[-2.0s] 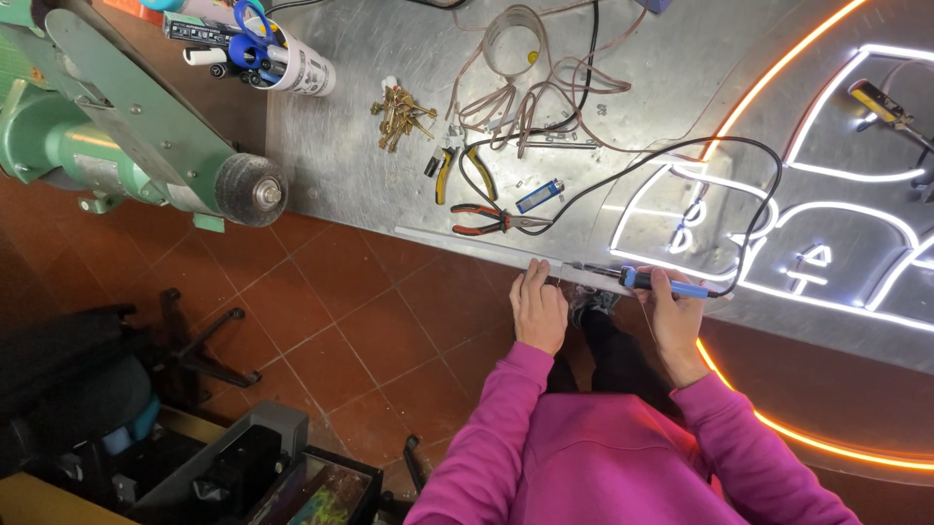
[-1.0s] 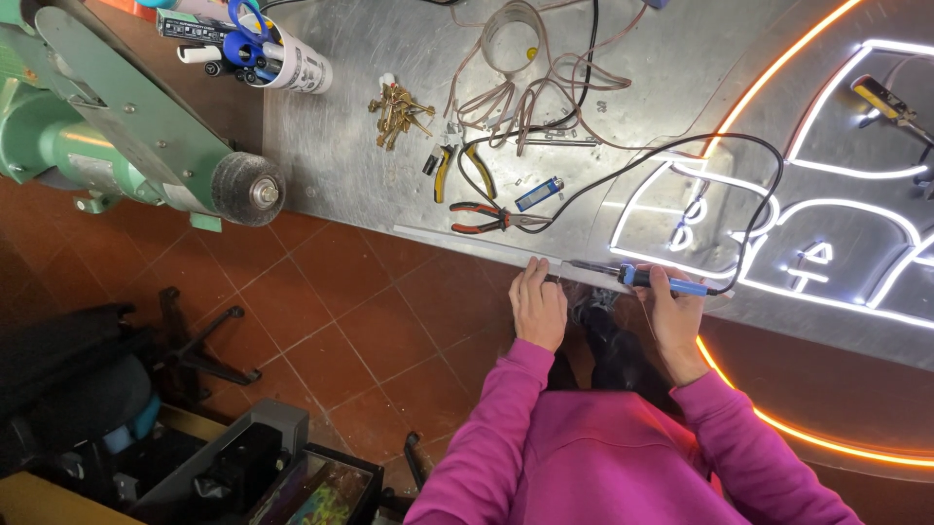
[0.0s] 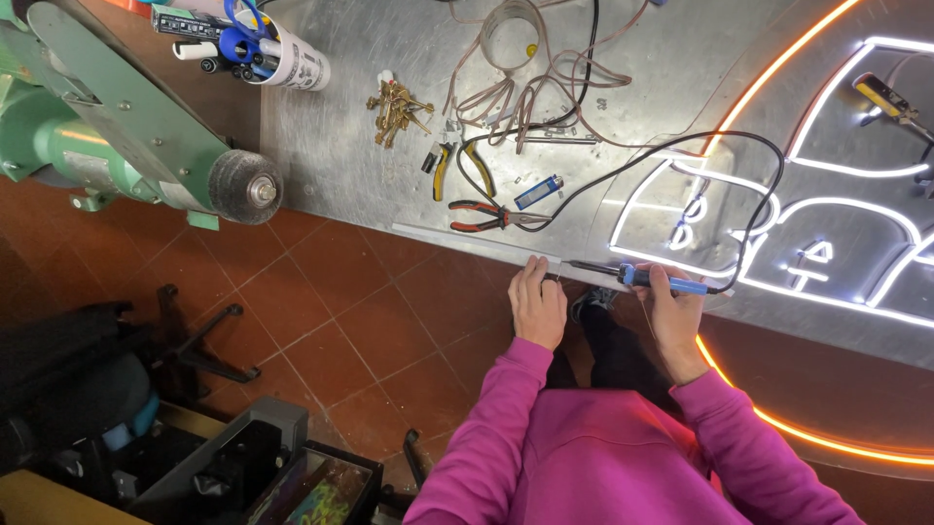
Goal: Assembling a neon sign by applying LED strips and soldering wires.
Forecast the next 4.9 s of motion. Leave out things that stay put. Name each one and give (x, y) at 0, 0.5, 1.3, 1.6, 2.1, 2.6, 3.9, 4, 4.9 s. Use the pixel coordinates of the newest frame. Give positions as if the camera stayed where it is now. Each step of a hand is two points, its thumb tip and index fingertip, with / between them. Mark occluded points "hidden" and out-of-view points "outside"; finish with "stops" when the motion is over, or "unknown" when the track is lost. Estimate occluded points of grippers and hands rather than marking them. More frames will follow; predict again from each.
blue-handled soldering iron: (639, 277) (649, 278) (720, 268) (740, 262) (735, 251) (731, 243) (723, 254) (730, 253) (718, 268)
short white LED strip piece: (477, 244) (479, 243) (480, 248) (506, 250) (465, 259) (484, 249) (513, 236) (515, 233) (500, 234)
left hand: (556, 277)/(553, 287) (557, 279)/(553, 286) (552, 262)/(550, 269) (559, 265)/(558, 279) (408, 251)/(408, 253) (413, 231)/(413, 238) (596, 254)/(597, 255) (595, 257)/(594, 260) (584, 254)/(582, 259)
right hand: (653, 264)/(641, 264) (667, 264)/(652, 267) (754, 261)/(733, 259) (784, 254)/(754, 249) (782, 245)/(749, 241) (770, 234)/(739, 231) (762, 246)/(733, 241) (768, 245)/(740, 241) (753, 258)/(726, 253)

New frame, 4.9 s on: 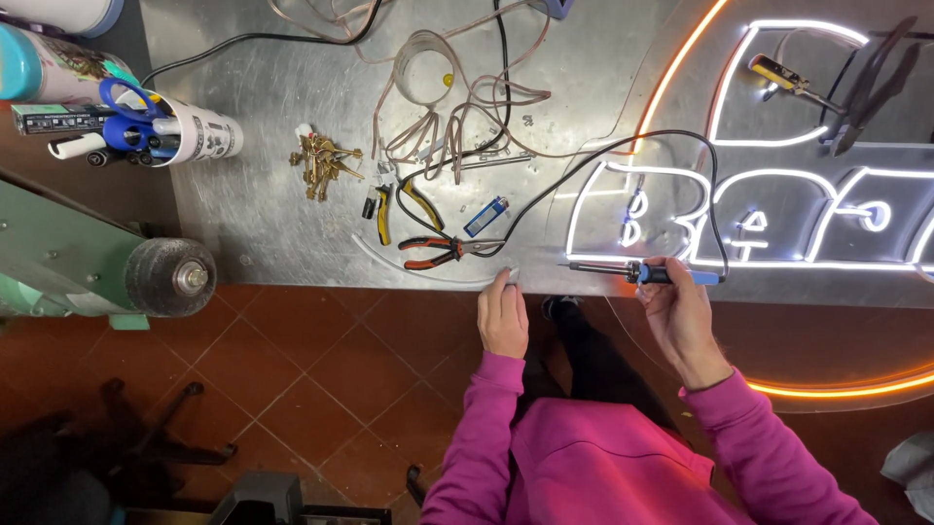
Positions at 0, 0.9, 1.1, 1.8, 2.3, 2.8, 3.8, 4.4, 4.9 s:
blue-handled soldering iron: (645, 273) (614, 283) (603, 284) (589, 283) stops
left hand: (517, 283)/(517, 287) (520, 288)/(519, 294) (523, 290)/(521, 302) stops
right hand: (674, 259)/(649, 258) (638, 270)/(622, 268) (620, 274)/(605, 272) (605, 275)/(593, 272) stops

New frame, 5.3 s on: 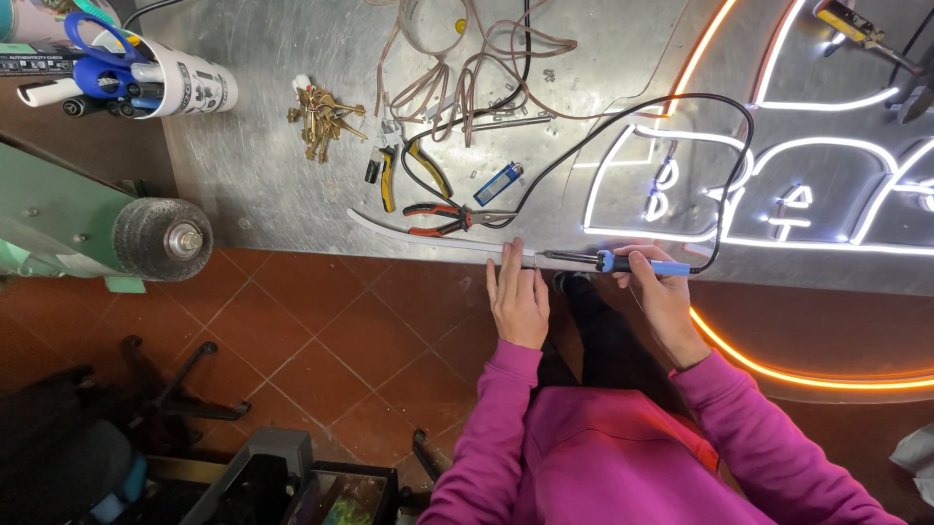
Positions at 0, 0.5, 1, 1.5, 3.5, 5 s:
blue-handled soldering iron: (613, 262) (678, 248) (833, 106) outside outside outside
short white LED strip piece: (438, 242) (452, 243) (478, 237) (475, 252) (428, 245) outside
left hand: (536, 268)/(538, 278) (542, 275)/(541, 285) (565, 277)/(571, 255) (528, 282)/(530, 268) (399, 261)/(404, 255) outside
right hand: (633, 254)/(617, 252) (714, 235)/(690, 232) (891, 113)/(867, 87) outside outside outside

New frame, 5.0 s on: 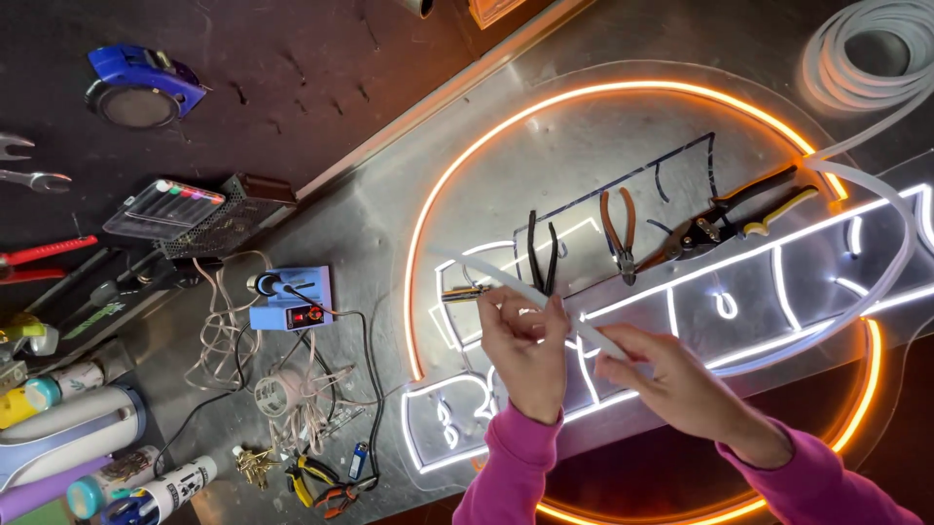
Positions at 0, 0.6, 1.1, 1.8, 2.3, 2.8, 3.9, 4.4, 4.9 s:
short white LED strip piece: (504, 279) (517, 190) (591, 172) (603, 152) (621, 179) stops
long coiled white LED strip: (905, 233) (898, 199) (894, 211) (894, 211) (894, 211) (912, 321) outside outside (621, 269)
left hand: (560, 303)/(520, 292) (555, 213)/(486, 179) (529, 206)/(527, 189) (513, 224)/(514, 205) (511, 405)/(509, 385) (570, 484)/(573, 462) outside (829, 396)/(811, 364) (564, 378)/(561, 372)
right hand: (601, 372)/(586, 357) (592, 283)/(583, 227) (672, 160)/(657, 148) (663, 179)/(658, 160) (905, 283)/(920, 257) (897, 313)/(911, 284) outside outside (617, 252)/(612, 251)

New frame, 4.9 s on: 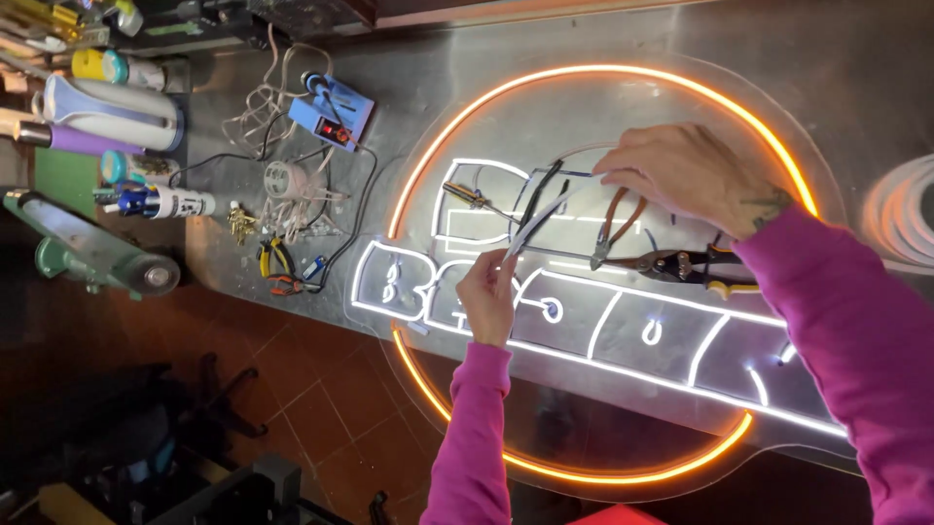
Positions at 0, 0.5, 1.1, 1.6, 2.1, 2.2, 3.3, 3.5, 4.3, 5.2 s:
long coiled white LED strip: (591, 181) (544, 150) (543, 148) (551, 152) (556, 151) (564, 153) (650, 380) (599, 418) (569, 301) (634, 404)
slim metal craft knife: hidden hidden hidden hidden hidden hidden hidden hidden (316, 222) (620, 503)
left hand: (510, 258)/(512, 254) (499, 224)/(499, 218) (505, 227)/(501, 218) (507, 225)/(506, 219) (527, 189)/(525, 172) (529, 192)/(530, 168) (578, 419)/(582, 409) (569, 450)/(568, 443) (589, 431)/(593, 425) (569, 440)/(575, 441)
right hand: (609, 175)/(610, 176) (570, 145)/(572, 141) (571, 147)/(571, 143) (577, 147)/(577, 146) (582, 150)/(584, 150) (592, 152)/(592, 153) (699, 393)/(679, 363) (673, 381)/(659, 348) (327, 227)/(323, 221) (609, 524)/(622, 494)

